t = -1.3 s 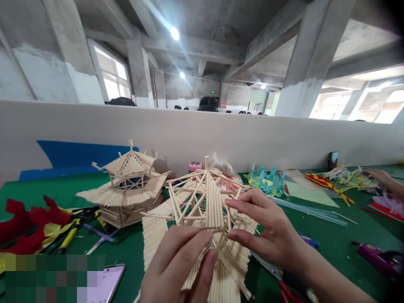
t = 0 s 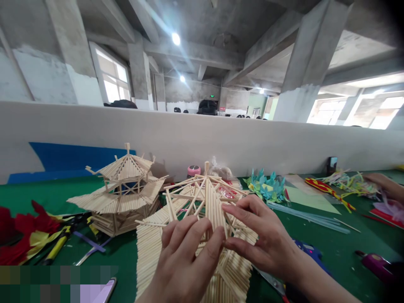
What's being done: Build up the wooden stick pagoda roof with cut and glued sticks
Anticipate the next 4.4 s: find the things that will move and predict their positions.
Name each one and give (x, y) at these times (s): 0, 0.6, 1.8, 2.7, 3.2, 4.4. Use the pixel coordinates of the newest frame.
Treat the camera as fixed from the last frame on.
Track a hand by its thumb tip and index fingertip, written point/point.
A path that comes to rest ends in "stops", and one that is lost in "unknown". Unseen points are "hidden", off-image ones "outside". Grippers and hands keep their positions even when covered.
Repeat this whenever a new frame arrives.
right hand: (229, 243)/(222, 209) (232, 246)/(225, 212) (231, 241)/(225, 215) (230, 208)/(232, 221) (225, 208)/(239, 219) (225, 208)/(240, 218)

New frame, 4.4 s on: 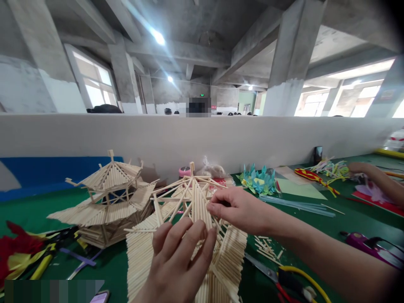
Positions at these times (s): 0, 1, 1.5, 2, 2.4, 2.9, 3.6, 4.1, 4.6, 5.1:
short wooden stick: hidden hidden hidden outside outside outside (219, 230) (217, 227) stops
right hand: (210, 208)/(224, 216) (210, 209)/(226, 216) (235, 194)/(228, 199) (279, 279)/(274, 277) outside outside (221, 215)/(222, 225) (217, 217)/(222, 227) (219, 219)/(212, 206) (211, 219)/(206, 200)

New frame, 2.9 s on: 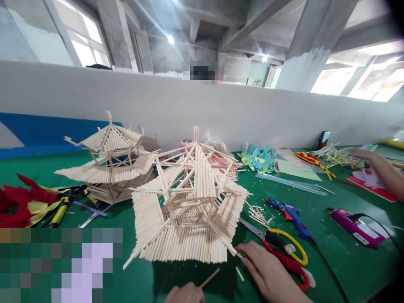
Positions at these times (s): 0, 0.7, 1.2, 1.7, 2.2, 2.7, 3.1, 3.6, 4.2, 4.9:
short wooden stick: (240, 256) (222, 186) (219, 185) (217, 184) (216, 185) (216, 187) (216, 184) (219, 183) (222, 184) (218, 182)
right hand: (247, 258)/(239, 255) (224, 177)/(223, 186) (219, 179)/(223, 188) (220, 181)/(214, 169) (213, 181)/(208, 165) (213, 179)/(208, 164) (210, 179)/(207, 163) (217, 170)/(210, 163) (217, 170)/(210, 160) (223, 181)/(212, 179)

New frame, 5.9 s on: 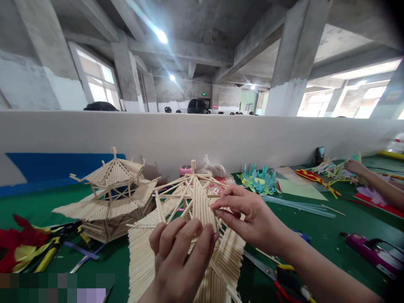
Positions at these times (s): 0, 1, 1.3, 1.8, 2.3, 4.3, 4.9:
red and yellow handled scissors: (275, 276) (275, 276) (275, 276) (275, 276) (275, 276) (281, 277) (295, 278)
short wooden stick: (217, 221) (217, 220) (217, 219) (217, 221) (217, 221) hidden outside
right hand: (221, 213)/(211, 211) (224, 214)/(210, 209) (224, 214)/(209, 212) (223, 214)/(210, 212) (224, 215)/(209, 211) outside/(299, 278) (321, 297)/(309, 280)

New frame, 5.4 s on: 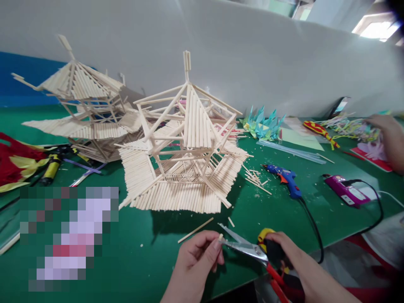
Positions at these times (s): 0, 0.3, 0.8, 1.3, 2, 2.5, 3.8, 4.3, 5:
red and yellow handled scissors: (260, 254) (250, 255) (246, 255) (248, 267) (247, 274) (242, 264) (231, 250) (231, 253) (231, 255)
short wooden stick: (220, 238) (221, 244) (219, 244) (222, 251) (223, 264) (216, 256) (208, 242) (206, 249) (207, 251)
left hand: (222, 239)/(225, 245) (220, 249)/(223, 249) (218, 249)/(222, 247) (217, 257)/(227, 262) (224, 268)/(229, 284) (214, 262)/(226, 271) (201, 250)/(212, 242) (210, 251)/(209, 269) (209, 254)/(208, 276)
right hand: (273, 281)/(260, 245) (267, 300)/(252, 243) (265, 299)/(249, 242) (261, 297)/(250, 261) (252, 290)/(247, 268) (247, 284)/(243, 258) (240, 268)/(238, 249) (239, 271)/(237, 251) (239, 278)/(235, 252)

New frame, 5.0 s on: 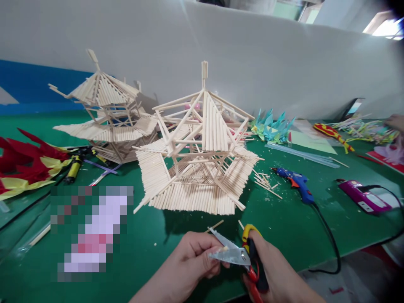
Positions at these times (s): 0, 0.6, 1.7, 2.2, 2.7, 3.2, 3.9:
red and yellow handled scissors: (244, 257) (244, 262) (243, 257) (243, 254) (240, 250) (238, 248) (232, 238)
short wooden stick: (223, 250) (223, 257) (223, 248) (218, 242) (211, 239) (210, 239) (208, 231)
left hand: (226, 253)/(225, 275) (225, 255)/(224, 282) (224, 252)/(234, 265) (218, 251)/(230, 253) (217, 246)/(225, 251) (214, 248)/(224, 248) (213, 236)/(219, 240)
right hand: (253, 281)/(248, 254) (251, 285)/(248, 256) (245, 286)/(238, 252) (248, 280)/(243, 250) (250, 275)/(244, 245) (248, 272)/(246, 249) (246, 256)/(244, 241)

